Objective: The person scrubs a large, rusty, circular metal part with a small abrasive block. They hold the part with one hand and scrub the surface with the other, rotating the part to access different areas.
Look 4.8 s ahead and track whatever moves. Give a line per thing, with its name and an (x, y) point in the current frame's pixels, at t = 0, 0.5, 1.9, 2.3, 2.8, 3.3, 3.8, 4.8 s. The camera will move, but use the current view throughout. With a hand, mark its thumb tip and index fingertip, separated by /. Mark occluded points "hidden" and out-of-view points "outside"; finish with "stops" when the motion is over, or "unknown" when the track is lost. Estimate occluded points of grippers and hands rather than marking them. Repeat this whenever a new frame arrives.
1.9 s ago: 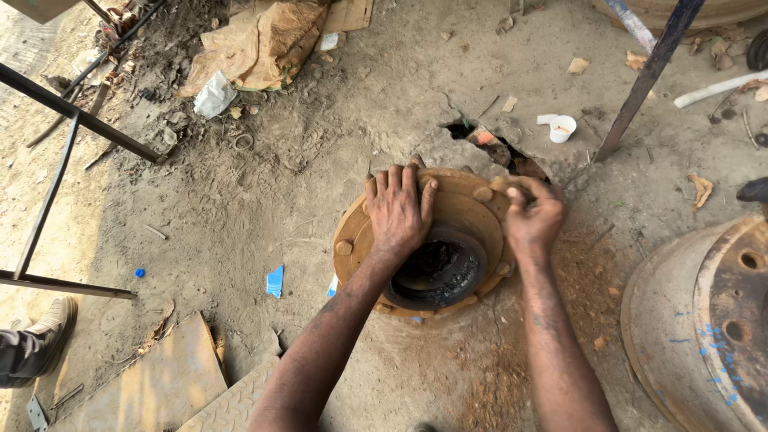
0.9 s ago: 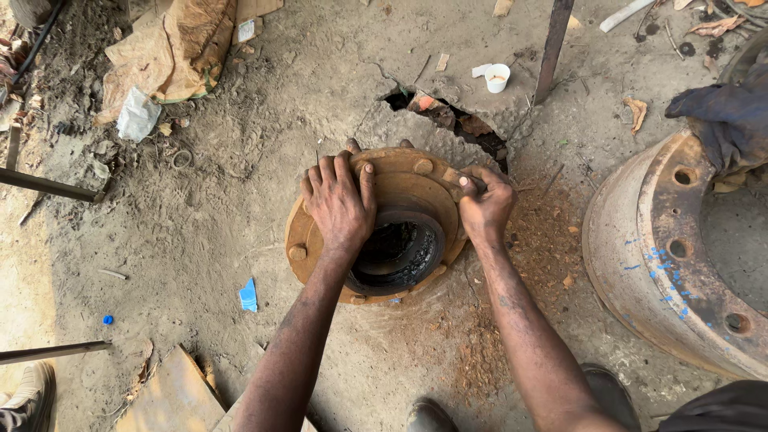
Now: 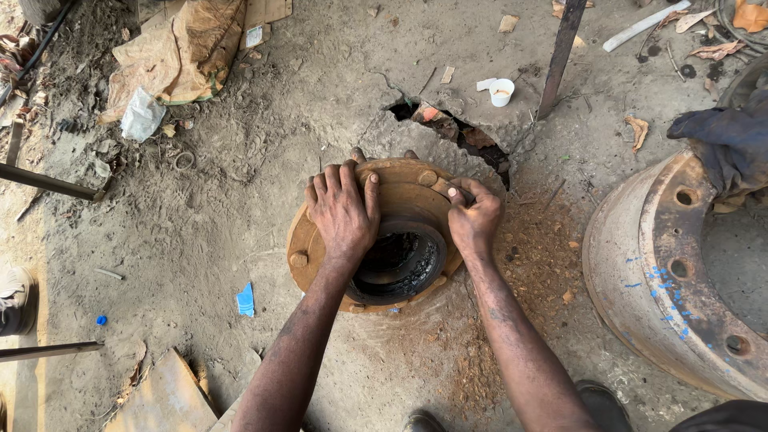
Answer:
small abrasive block: (443, 187) (461, 188) (448, 186) (461, 188) (458, 197) (470, 195) (453, 199) (453, 195)
right hand: (457, 192)/(454, 185) (464, 192)/(458, 179) (465, 189)/(460, 178) (476, 187)/(471, 181) (470, 200)/(468, 192) (477, 202)/(477, 198) (456, 204)/(455, 200) (460, 199)/(459, 195)

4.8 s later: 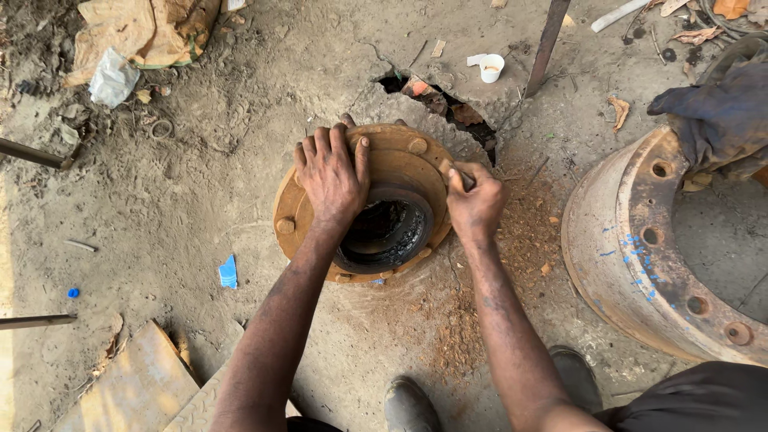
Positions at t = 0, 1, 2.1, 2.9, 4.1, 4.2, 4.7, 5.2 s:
small abrasive block: (448, 168) (444, 153) (438, 145) (432, 148) (448, 151) (461, 164) (450, 163) (452, 159)
right hand: (454, 172)/(453, 169) (452, 159)/(454, 157) (448, 154)/(446, 153) (438, 152)/(441, 155) (455, 152)/(452, 155) (467, 168)/(465, 173) (460, 166)/(460, 175) (458, 163)/(457, 163)

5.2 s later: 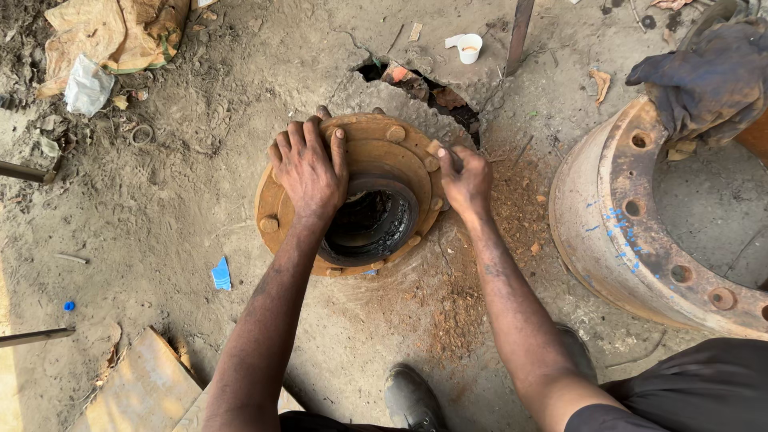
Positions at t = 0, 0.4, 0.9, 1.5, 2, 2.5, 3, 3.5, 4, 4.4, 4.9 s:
small abrasive block: (436, 148) (447, 161) (446, 160) (439, 153) (433, 162) (449, 189) (450, 186) (449, 170) (444, 181) (469, 187) (440, 196)
right hand: (442, 151)/(442, 151) (452, 162)/(455, 178) (451, 167)/(448, 179) (447, 158)/(446, 178) (436, 170)/(434, 175) (451, 195)/(446, 205) (455, 185)/(451, 195) (454, 172)/(450, 186) (447, 181)/(446, 201) (472, 187)/(470, 187) (441, 199)/(437, 217)

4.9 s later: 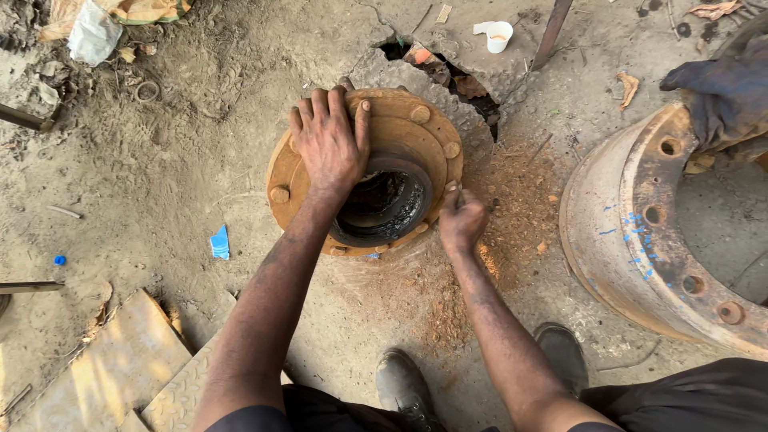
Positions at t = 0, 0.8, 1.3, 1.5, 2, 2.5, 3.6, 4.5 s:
rusty circular wheel hub: (365, 172) (365, 172) (369, 170) (370, 181) (382, 194) (396, 194) (370, 177) (370, 178)
small abrasive block: (452, 187) (453, 189) (453, 200) (462, 187) (466, 202) hidden (462, 163) (459, 144)
left hand: (365, 104)/(340, 89) (366, 105)/(342, 91) (371, 101)/(344, 87) (370, 135)/(353, 106) (391, 130)/(362, 108) (404, 126)/(390, 115) (372, 110)/(348, 99) (370, 110)/(343, 96)
right hand: (453, 191)/(448, 209) (451, 196)/(446, 206) (452, 203)/(449, 220) (462, 186)/(456, 200) (465, 199)/(460, 209) (398, 199)/(393, 209) (464, 163)/(456, 176) (468, 140)/(467, 157)

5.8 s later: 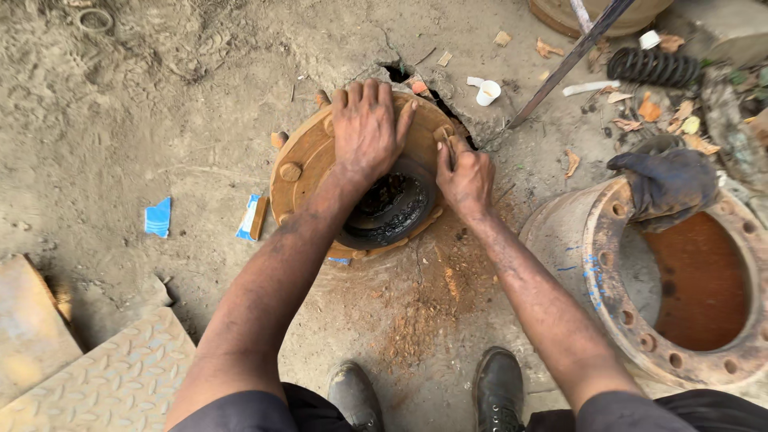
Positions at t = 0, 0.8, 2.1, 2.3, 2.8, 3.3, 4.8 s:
rusty circular wheel hub: (364, 174) (380, 178) (376, 182) (377, 179) (383, 176) stops
small abrasive block: (443, 137) (378, 134) (383, 145) (384, 139) (373, 139) (361, 139) (318, 166)
left hand: (413, 102)/(382, 95) (383, 88)/(361, 103) (376, 72)/(369, 112) (376, 72)/(374, 110) (380, 74)/(379, 108) (381, 68)/(384, 93) (363, 64)/(386, 93)
right hand: (445, 147)/(448, 146) (375, 140)/(388, 137) (385, 147)/(397, 150) (386, 144)/(397, 143) (294, 238)/(301, 230) (361, 142)/(374, 143) (322, 163)/(316, 157)

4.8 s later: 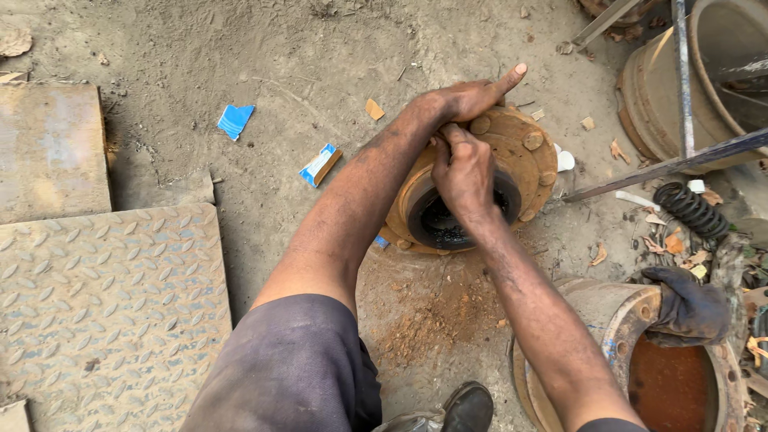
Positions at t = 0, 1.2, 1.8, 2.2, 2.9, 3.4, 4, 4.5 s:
rusty circular wheel hub: (468, 179) (470, 183) (467, 184) (478, 191) (476, 198) (479, 198) (478, 201) (478, 205)
small abrasive block: (437, 139) hidden hidden (385, 240) (384, 239) (382, 243) (384, 243) (385, 249)
left hand: (521, 73)/(500, 110) (514, 84)/(497, 105) (510, 94)/(493, 108) (512, 101)/(492, 112) (496, 122)/(491, 122) (496, 123)/(486, 135) (494, 124)/(483, 137) (492, 130)/(482, 138)
right hand: (443, 138)/(441, 130) (400, 189)/(400, 191) (396, 198)/(388, 203) (390, 246)/(393, 256) (391, 250)/(394, 241) (380, 259)/(384, 250) (386, 255)/(387, 248) (391, 261)/(393, 258)

